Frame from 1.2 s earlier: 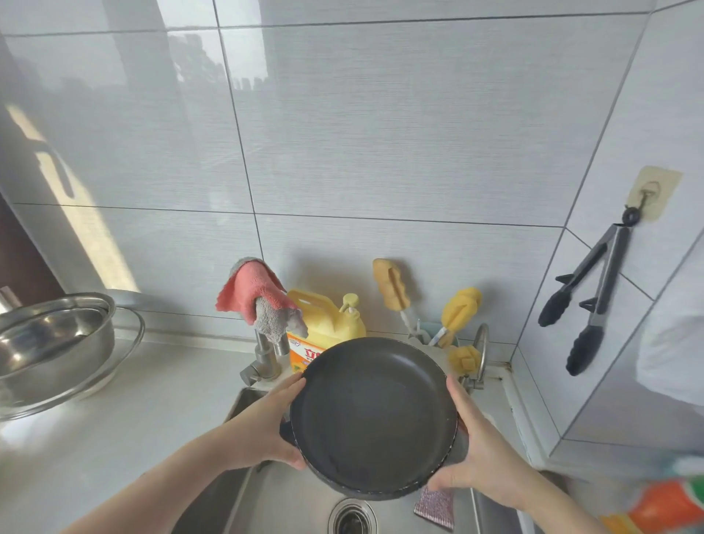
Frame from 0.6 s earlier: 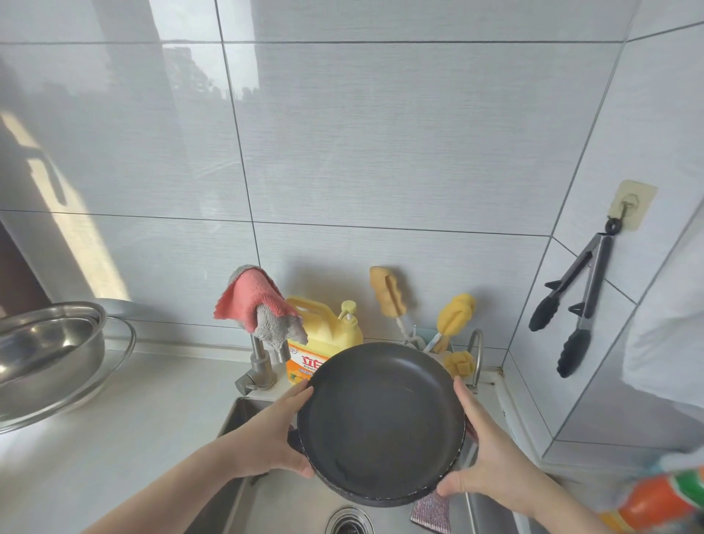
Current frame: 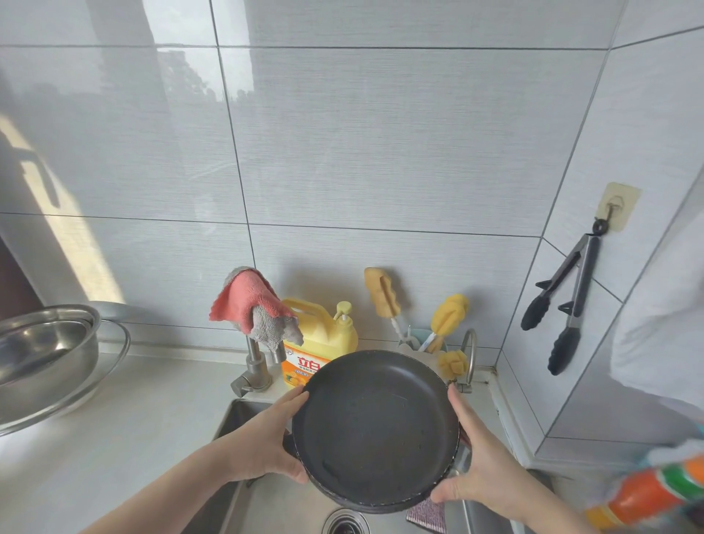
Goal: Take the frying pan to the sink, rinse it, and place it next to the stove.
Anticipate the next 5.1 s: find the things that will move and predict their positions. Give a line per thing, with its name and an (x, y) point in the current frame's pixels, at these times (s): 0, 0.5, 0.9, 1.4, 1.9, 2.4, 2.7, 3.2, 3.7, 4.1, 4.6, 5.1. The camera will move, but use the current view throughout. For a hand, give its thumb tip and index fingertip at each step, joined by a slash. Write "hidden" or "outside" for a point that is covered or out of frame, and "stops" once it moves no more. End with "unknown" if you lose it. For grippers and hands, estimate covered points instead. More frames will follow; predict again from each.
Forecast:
black frying pan: (376, 429) (381, 433) (437, 459) outside hidden hidden hidden hidden hidden hidden hidden hidden
left hand: (318, 474)/(316, 384) (321, 473)/(320, 382) (364, 489)/(372, 388) outside unknown
right hand: (427, 507)/(451, 381) (431, 508)/(462, 389) outside/(535, 429) outside unknown

